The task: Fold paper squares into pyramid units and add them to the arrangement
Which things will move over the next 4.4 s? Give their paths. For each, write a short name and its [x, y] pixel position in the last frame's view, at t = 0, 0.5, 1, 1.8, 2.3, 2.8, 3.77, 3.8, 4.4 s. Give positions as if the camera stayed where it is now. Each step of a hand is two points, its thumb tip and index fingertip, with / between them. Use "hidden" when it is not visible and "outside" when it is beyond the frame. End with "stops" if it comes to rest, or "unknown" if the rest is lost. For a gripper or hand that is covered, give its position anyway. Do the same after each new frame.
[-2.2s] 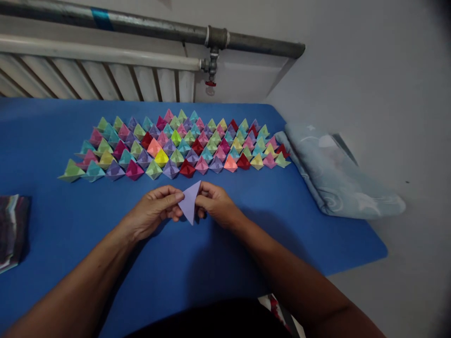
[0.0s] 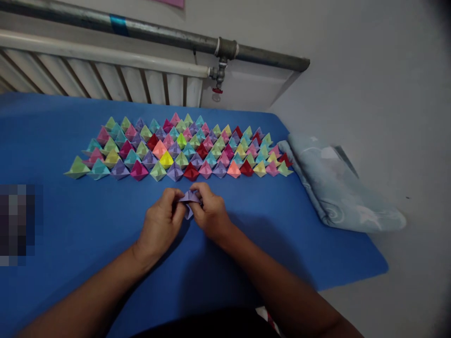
lavender folded origami paper: [190, 200] [187, 199] [187, 196] [191, 199] [195, 205] [194, 206] [182, 282] [182, 282] [183, 273]
left hand: [185, 203]/[184, 198] [181, 199]/[177, 196] [185, 195]/[178, 192] [197, 206]/[188, 212] [196, 208]/[187, 216] [196, 206]/[185, 217] [165, 292]/[170, 286] [167, 288]/[172, 283] [174, 279]/[181, 272]
right hand: [190, 199]/[186, 191] [194, 200]/[185, 196] [196, 202]/[191, 198] [195, 192]/[196, 195] [196, 191]/[198, 197] [194, 192]/[197, 198] [173, 268]/[178, 272] [174, 266]/[177, 271] [190, 283]/[184, 282]

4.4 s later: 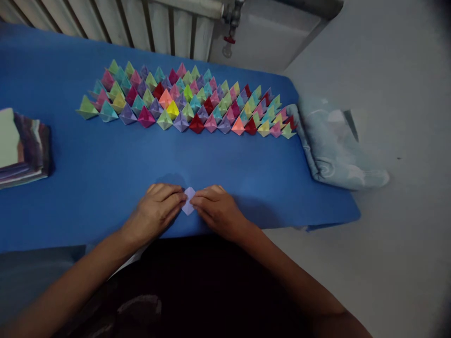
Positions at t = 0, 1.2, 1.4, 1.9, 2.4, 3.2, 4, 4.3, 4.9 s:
left hand: [182, 201]/[187, 200] [183, 206]/[186, 201] [183, 203]/[185, 201] [182, 201]/[182, 200] [184, 197]/[179, 199] [185, 196]/[184, 196] [187, 190]/[185, 194] [187, 191]/[184, 193] [178, 205]/[195, 202]
right hand: [195, 207]/[189, 207] [195, 206]/[191, 205] [195, 208]/[191, 204] [200, 201]/[196, 202] [200, 197]/[197, 201] [198, 199]/[193, 194] [199, 198]/[193, 198] stops

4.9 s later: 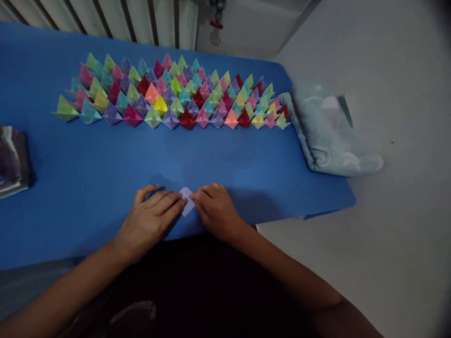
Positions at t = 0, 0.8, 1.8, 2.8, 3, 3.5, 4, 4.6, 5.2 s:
lavender folded origami paper: [187, 200] [186, 203] [192, 192] [189, 197] [190, 196] [190, 196] [191, 196] [193, 192] [191, 191]
left hand: [173, 207]/[190, 202] [187, 190]/[192, 192] [185, 196]/[178, 186] [181, 203]/[187, 200] [182, 202]/[187, 199] [186, 204]/[189, 206] [182, 202]/[195, 197] [186, 200]/[192, 197] [188, 189]/[190, 181]
right hand: [196, 198]/[189, 199] [201, 212]/[196, 200] [189, 202]/[186, 197] [198, 204]/[189, 195] [200, 204]/[195, 199] [202, 205]/[191, 201] [202, 203]/[198, 198] [201, 198]/[200, 199] [200, 192]/[201, 197]

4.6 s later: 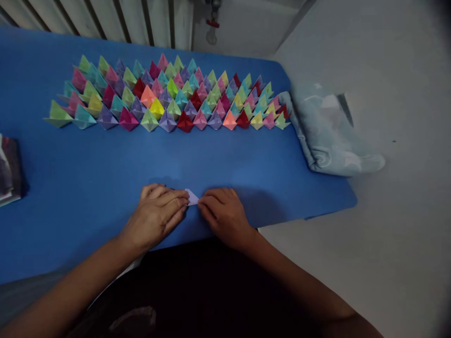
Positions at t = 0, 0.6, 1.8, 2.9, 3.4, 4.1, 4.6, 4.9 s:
left hand: [185, 206]/[190, 202] [186, 195]/[188, 185] [187, 190]/[186, 181] [164, 213]/[182, 203] [171, 214]/[190, 203] [181, 198]/[192, 190] [179, 199]/[191, 190] [182, 201]/[191, 190]
right hand: [199, 203]/[199, 204] [198, 197]/[199, 202] [198, 195]/[200, 200] [198, 198]/[191, 198] [199, 198]/[191, 198] [201, 199]/[193, 195] [202, 208]/[194, 197] [205, 207]/[198, 197]

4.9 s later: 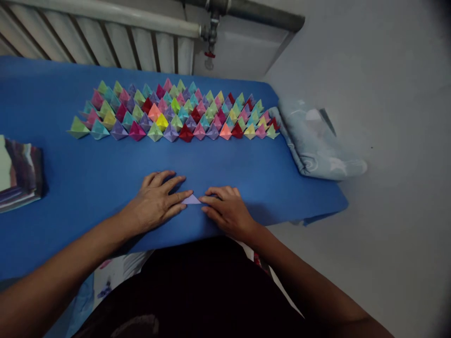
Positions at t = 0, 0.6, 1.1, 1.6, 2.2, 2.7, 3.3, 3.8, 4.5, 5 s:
lavender folded origami paper: [192, 199] [192, 197] [193, 191] [197, 158] [187, 147] [188, 147] [184, 147] [183, 144] [186, 146] [190, 145]
left hand: [183, 201]/[192, 192] [186, 198]/[193, 193] [190, 194]/[194, 192] [203, 163]/[199, 157] [192, 145]/[191, 144] [190, 144]/[189, 143] [182, 149]/[183, 144] [182, 143]/[180, 140] [190, 148]/[183, 136] [190, 149]/[186, 157]
right hand: [204, 206]/[198, 197] [210, 199]/[204, 193] [200, 194]/[193, 189] [201, 148]/[198, 146] [188, 142]/[188, 138] [191, 145]/[187, 140] [189, 148]/[182, 145] [191, 144]/[184, 143] [190, 141]/[189, 143] [190, 138]/[193, 147]

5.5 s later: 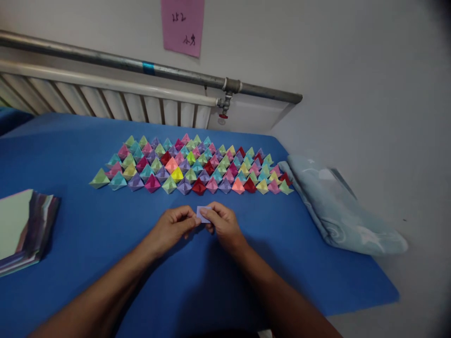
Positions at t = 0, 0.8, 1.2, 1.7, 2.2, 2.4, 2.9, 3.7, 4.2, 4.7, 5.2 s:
lavender folded origami paper: [203, 214] [201, 218] [199, 212] [196, 259] [194, 294] [192, 290] [193, 293] [193, 292] [193, 290] [193, 289] [193, 294]
left hand: [204, 219]/[194, 227] [203, 221]/[188, 231] [203, 218]/[188, 226] [201, 257]/[190, 259] [193, 285]/[184, 299] [188, 281]/[183, 282] [184, 311]/[193, 305] [189, 295]/[187, 291] [189, 283]/[182, 293] [189, 283]/[182, 292] [188, 285]/[193, 282]
right hand: [201, 209]/[205, 218] [196, 212]/[202, 221] [199, 214]/[203, 221] [199, 257]/[205, 260] [202, 289]/[194, 294] [201, 291]/[193, 291] [198, 305]/[196, 292] [199, 294]/[200, 295] [197, 283]/[203, 291] [200, 283]/[205, 290] [201, 283]/[208, 289]

